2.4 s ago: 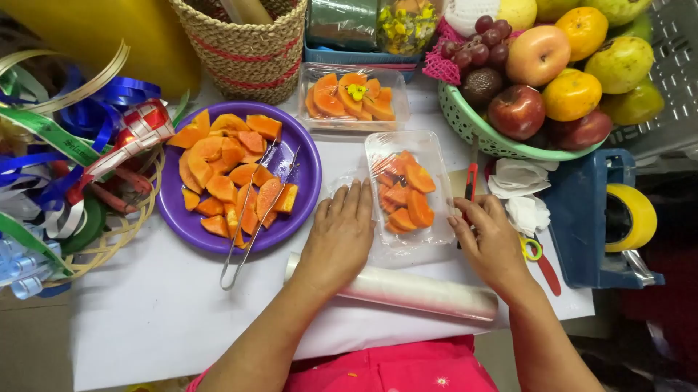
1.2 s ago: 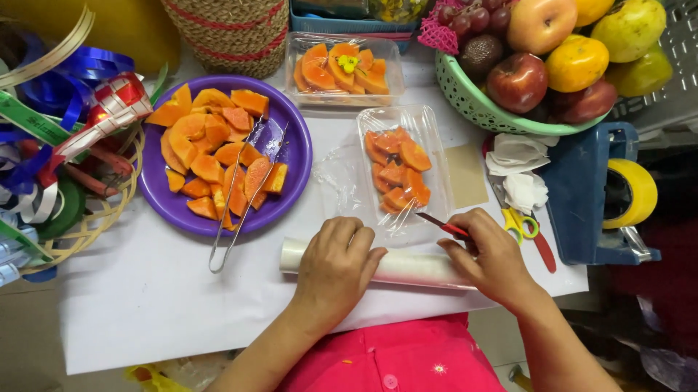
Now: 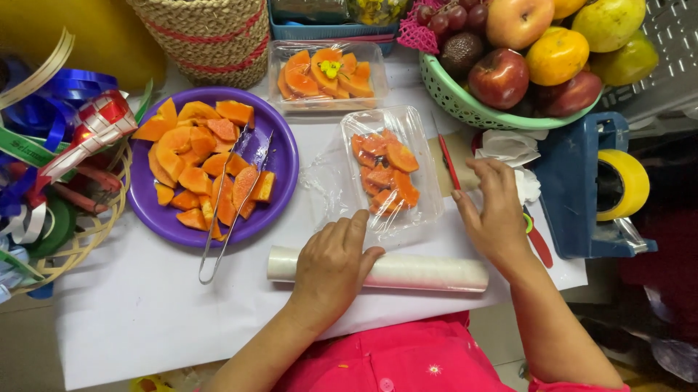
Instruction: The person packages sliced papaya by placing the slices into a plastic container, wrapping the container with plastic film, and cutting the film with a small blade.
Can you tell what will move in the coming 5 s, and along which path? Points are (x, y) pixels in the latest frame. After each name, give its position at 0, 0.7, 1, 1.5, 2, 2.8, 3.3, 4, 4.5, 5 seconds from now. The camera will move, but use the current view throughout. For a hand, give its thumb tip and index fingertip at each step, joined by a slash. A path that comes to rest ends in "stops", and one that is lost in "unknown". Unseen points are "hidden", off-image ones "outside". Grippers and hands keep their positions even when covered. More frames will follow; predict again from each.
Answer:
left hand: (380, 248)/(365, 212) (368, 239)/(366, 197) (362, 235)/(364, 191) (383, 238)/(382, 200) (377, 232)/(368, 186) (369, 230)/(367, 185) (371, 233)/(367, 192) stops
right hand: (456, 190)/(468, 161) (415, 226)/(428, 192) (408, 224)/(409, 222) (413, 220)/(410, 223) (416, 217)/(414, 223) (458, 219)/(460, 199) (661, 231)/(643, 230) (646, 233)/(644, 237) (651, 250)/(647, 252) (643, 250)/(648, 247)

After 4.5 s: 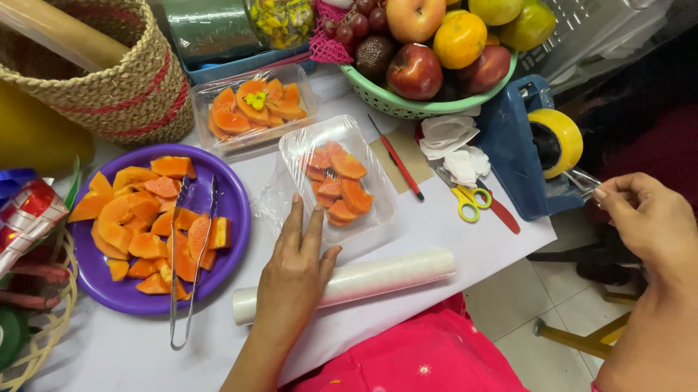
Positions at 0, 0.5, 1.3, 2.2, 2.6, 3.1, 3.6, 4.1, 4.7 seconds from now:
strip of clear adhesive tape: (583, 183) (583, 185) (581, 186) (586, 184) (580, 188) (579, 188) (611, 206) (403, 208) (398, 212)
right hand: (602, 192)/(599, 194) (594, 193)/(598, 189) (592, 201)/(613, 190) (593, 202)/(614, 194) (585, 204)/(611, 196) (586, 203)/(602, 198) (615, 206)/(626, 199) (402, 228)/(402, 195) (403, 224)/(401, 188)

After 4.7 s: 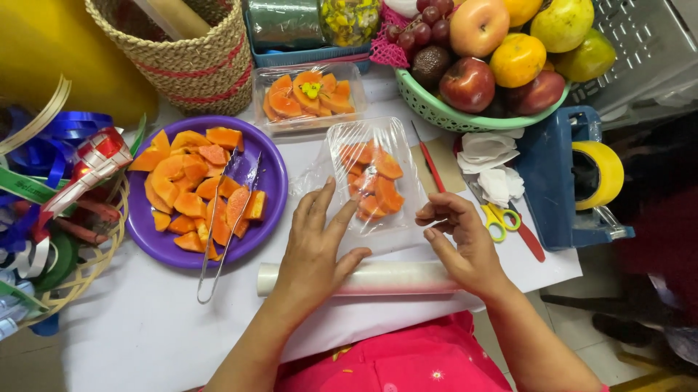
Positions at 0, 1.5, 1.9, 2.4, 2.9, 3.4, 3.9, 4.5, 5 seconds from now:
strip of clear adhesive tape: (426, 219) (399, 252) (397, 265) (407, 245) (390, 243) (385, 238) stops
left hand: (366, 248)/(357, 199) (376, 258)/(380, 262) (392, 269)/(392, 268) (375, 244)/(366, 217) (368, 234)/(363, 204) (367, 232)/(365, 209) (365, 232)/(363, 212) (363, 231)/(362, 212) (366, 238)/(366, 204)
right hand: (428, 231)/(433, 196) (417, 254)/(422, 218) (403, 264)/(404, 263) (421, 248)/(414, 244) (413, 246)/(399, 240) (408, 243)/(395, 235) (404, 246)/(392, 237) (400, 250)/(390, 231) (398, 254)/(389, 231)

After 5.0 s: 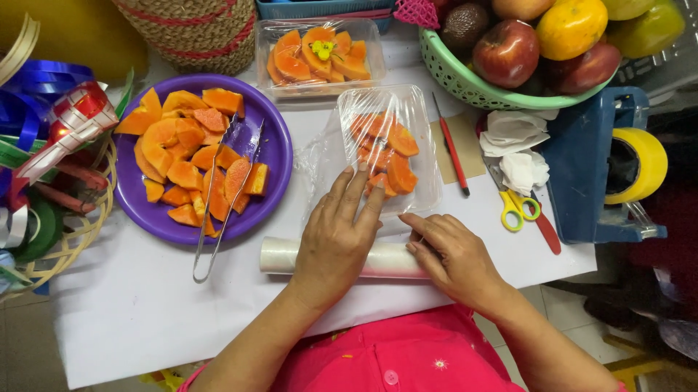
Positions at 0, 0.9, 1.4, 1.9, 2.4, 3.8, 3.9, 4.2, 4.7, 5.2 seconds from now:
left hand: (376, 222)/(380, 186) (407, 206)/(399, 205) (397, 207)/(393, 220) (395, 213)/(395, 226) (403, 214)/(401, 225) (398, 210)/(395, 224) (397, 211)/(395, 225) (397, 212)/(395, 226) (347, 227)/(335, 215) (351, 282)/(331, 229)
right hand: (410, 242)/(401, 216) (411, 242)/(402, 219) (411, 243)/(403, 219) (413, 244)/(404, 220) (416, 249)/(411, 238) (404, 217)/(419, 161) (400, 207)/(407, 159) (403, 201)/(399, 164) (453, 187)/(455, 160) (445, 185)/(436, 165)

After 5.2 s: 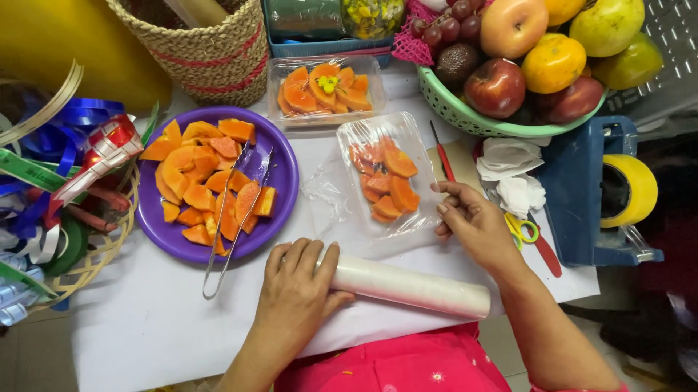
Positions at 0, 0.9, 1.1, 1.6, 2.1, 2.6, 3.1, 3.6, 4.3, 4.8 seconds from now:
red utility knife: (445, 163) (445, 163) (445, 163) (435, 166) (423, 174) (431, 172) (429, 175) (302, 219) (38, 274) (151, 186)
roll of plastic film: (382, 281) (395, 297) (395, 291) stops
clear plastic container of plain papaya slices: (387, 176) (394, 203) (390, 202) (390, 202) (394, 206) (402, 201) (397, 196) (395, 202) stops
left hand: (352, 300)/(333, 248) (344, 306)/(328, 259) (321, 233)/(322, 197) (328, 191)/(327, 151) (335, 184)/(346, 167) (346, 186)/(350, 162) (333, 187)/(342, 173) (328, 196)/(329, 170) (331, 192)/(334, 190) (329, 192)/(334, 195)
right hand: (443, 207)/(434, 188) (466, 217)/(457, 199) (468, 199)/(471, 180) (461, 193)/(461, 164) (450, 202)/(442, 194) (449, 200)/(444, 183) (459, 191)/(456, 171) (457, 221)/(444, 193) (378, 182)/(361, 166) (306, 165)/(323, 155)

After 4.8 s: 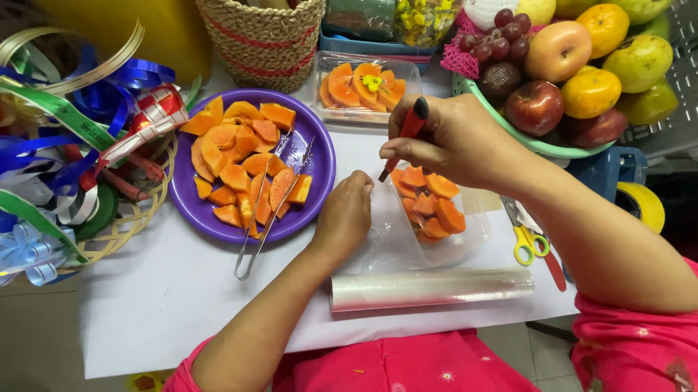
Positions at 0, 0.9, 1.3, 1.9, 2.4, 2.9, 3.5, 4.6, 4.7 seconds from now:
red utility knife: (408, 133) (385, 126) (370, 130) (369, 127) (362, 132) (367, 127) (366, 123) (378, 90) (392, 89)
right hand: (381, 153)/(398, 146) (374, 154)/(385, 143) (360, 148)/(371, 138) (358, 146)/(364, 137) (355, 154)/(366, 138) (358, 149)/(372, 136) (359, 141)/(369, 130) (371, 96)/(371, 91) (381, 100)/(381, 93)

